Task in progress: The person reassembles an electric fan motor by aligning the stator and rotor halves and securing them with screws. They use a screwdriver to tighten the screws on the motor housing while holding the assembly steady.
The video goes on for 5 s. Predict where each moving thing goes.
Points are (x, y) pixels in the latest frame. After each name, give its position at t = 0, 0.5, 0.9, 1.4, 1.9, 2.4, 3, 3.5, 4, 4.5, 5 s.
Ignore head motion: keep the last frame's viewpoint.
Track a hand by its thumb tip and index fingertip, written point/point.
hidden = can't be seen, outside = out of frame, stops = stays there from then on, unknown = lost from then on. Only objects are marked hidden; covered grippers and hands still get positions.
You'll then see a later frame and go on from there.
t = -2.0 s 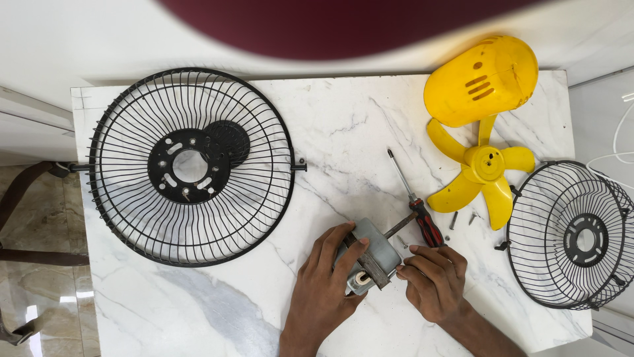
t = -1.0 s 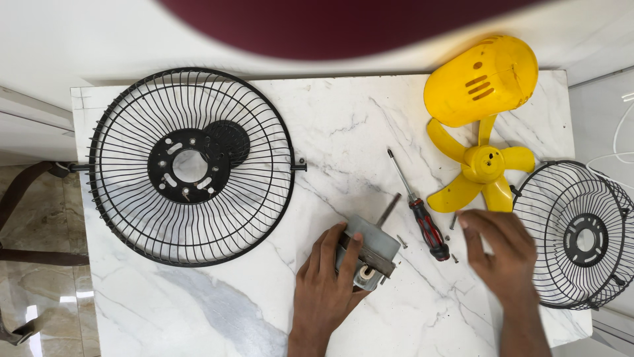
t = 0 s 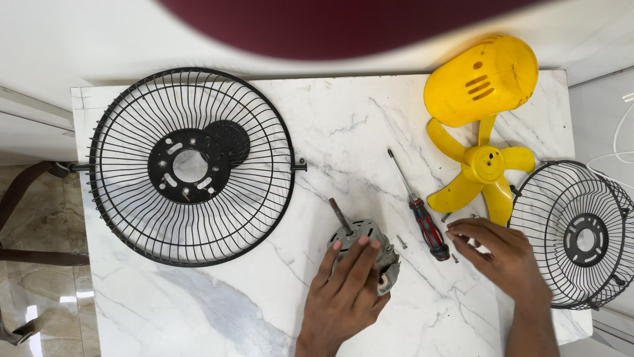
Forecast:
small metal nut: (447, 232) (406, 265) (399, 270) (398, 268) hidden hidden hidden hidden hidden hidden hidden
left hand: (380, 278)/(371, 273) (386, 286)/(381, 251) (388, 283)/(381, 253) stops
right hand: (453, 240)/(454, 228) (416, 273)/(413, 264) (406, 276)/(417, 259) (406, 278)/(420, 261) (403, 271)/(405, 266) (400, 272)/(406, 262) (400, 273)/(401, 265) (405, 273)/(408, 266) (402, 273)/(404, 267) stops

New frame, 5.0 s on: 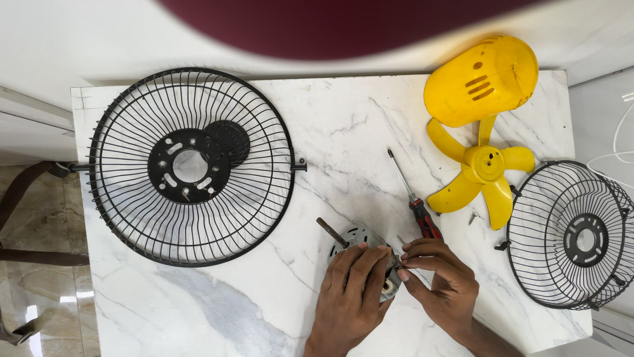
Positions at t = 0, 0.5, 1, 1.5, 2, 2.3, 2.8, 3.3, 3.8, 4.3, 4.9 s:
right hand: (399, 274)/(405, 262) (402, 274)/(402, 261) (401, 272)/(402, 260) (404, 270)/(405, 259) (405, 271)/(403, 258) (401, 272)/(403, 257) (402, 270)/(403, 254) (401, 270)/(402, 256) (414, 261)/(407, 249) (401, 268)/(404, 254) (402, 269)/(405, 250)

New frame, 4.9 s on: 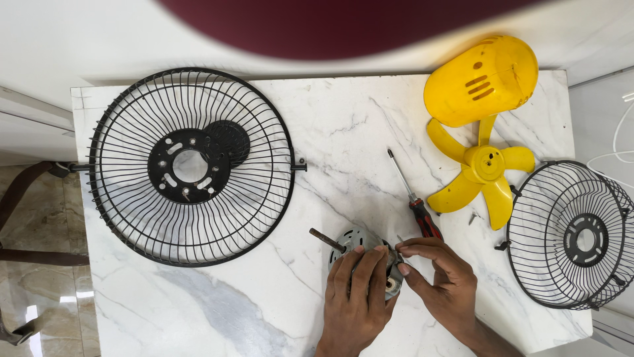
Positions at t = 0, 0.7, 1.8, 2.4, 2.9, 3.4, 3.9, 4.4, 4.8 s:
grey metal fan motor: (365, 263) (365, 262) (366, 262) (366, 262) (366, 262) (372, 255) (370, 251) (372, 249) (375, 244)
left hand: (393, 277)/(382, 253) (394, 276)/(383, 254) (395, 276)/(383, 253) (392, 278)/(382, 253) (393, 277)/(382, 253) (379, 298)/(401, 262) (364, 298)/(399, 259) (362, 283)/(354, 255) (352, 277)/(362, 256)
right hand: (402, 270)/(405, 251) (402, 269)/(404, 257) (411, 263)/(406, 249) (403, 263)/(404, 255) (404, 263)/(405, 257) (416, 258)/(402, 239) (401, 265)/(398, 229) (399, 268)/(405, 238) (397, 270)/(412, 242)

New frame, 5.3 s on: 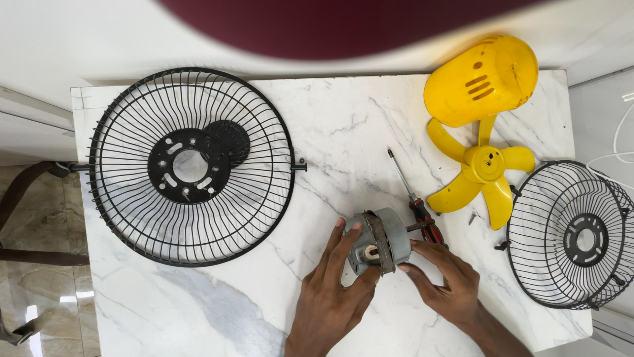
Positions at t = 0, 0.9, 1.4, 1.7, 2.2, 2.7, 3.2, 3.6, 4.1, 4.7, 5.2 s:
grey metal fan motor: (378, 241) (379, 241) (380, 241) (380, 241) (380, 240) (364, 235) (351, 228) (350, 227) (350, 227) (350, 227) (362, 221)
red and black screwdriver: (418, 206) (419, 206) (424, 204) (465, 197) (452, 206) (455, 216) (436, 227) (435, 226) (433, 227) (434, 227) (443, 223)
left hand: (376, 279)/(378, 269) (378, 279)/(376, 272) (377, 279)/(376, 271) (379, 279)/(372, 266) (387, 260)/(402, 241) (382, 256)/(382, 236) (365, 259)/(365, 224) (353, 265)/(339, 248) (351, 264)/(340, 258) (348, 263)/(344, 261) (361, 260)/(357, 258)
right hand: (402, 267)/(415, 242) (418, 237)/(435, 211) (433, 229)/(439, 209) (468, 218)/(479, 195) (462, 220)/(468, 199) (465, 224)/(471, 204) (456, 228)/(450, 212) (456, 228)/(449, 212) (454, 228)/(447, 213) (454, 228)/(448, 213) (462, 226)/(471, 201)

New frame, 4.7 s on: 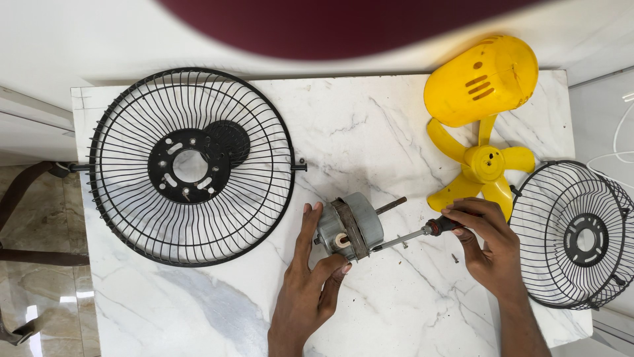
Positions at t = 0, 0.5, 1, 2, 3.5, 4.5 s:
grey metal fan motor: (349, 227) (361, 221) (363, 221) (361, 219) (337, 232) (337, 233)
red and black screwdriver: (433, 227) (443, 223) (449, 226) (447, 226) (425, 240) (423, 238)
left hand: (347, 263)/(343, 261) (360, 260)/(356, 258) (360, 260)/(361, 255) (362, 256)/(363, 251) (333, 262)/(331, 265) (334, 263)/(334, 266)
right hand: (453, 228)/(447, 213) (462, 226)/(470, 201) (501, 213)/(487, 203) (502, 204)/(481, 205) (470, 242)/(465, 218) (474, 243)/(464, 220)

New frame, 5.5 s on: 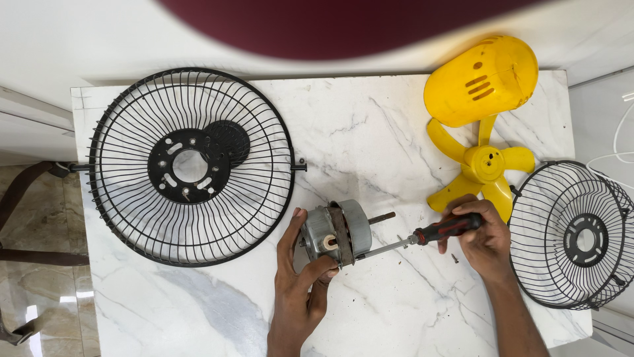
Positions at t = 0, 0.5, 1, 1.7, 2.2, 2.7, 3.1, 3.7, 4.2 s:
right hand: (471, 236)/(458, 213) (478, 233)/(454, 215) (480, 234)/(454, 212) (459, 239)/(465, 216) (457, 240)/(453, 216) (469, 243)/(466, 218) (466, 243)/(468, 222) (461, 248)/(472, 248) (478, 225)/(459, 220)

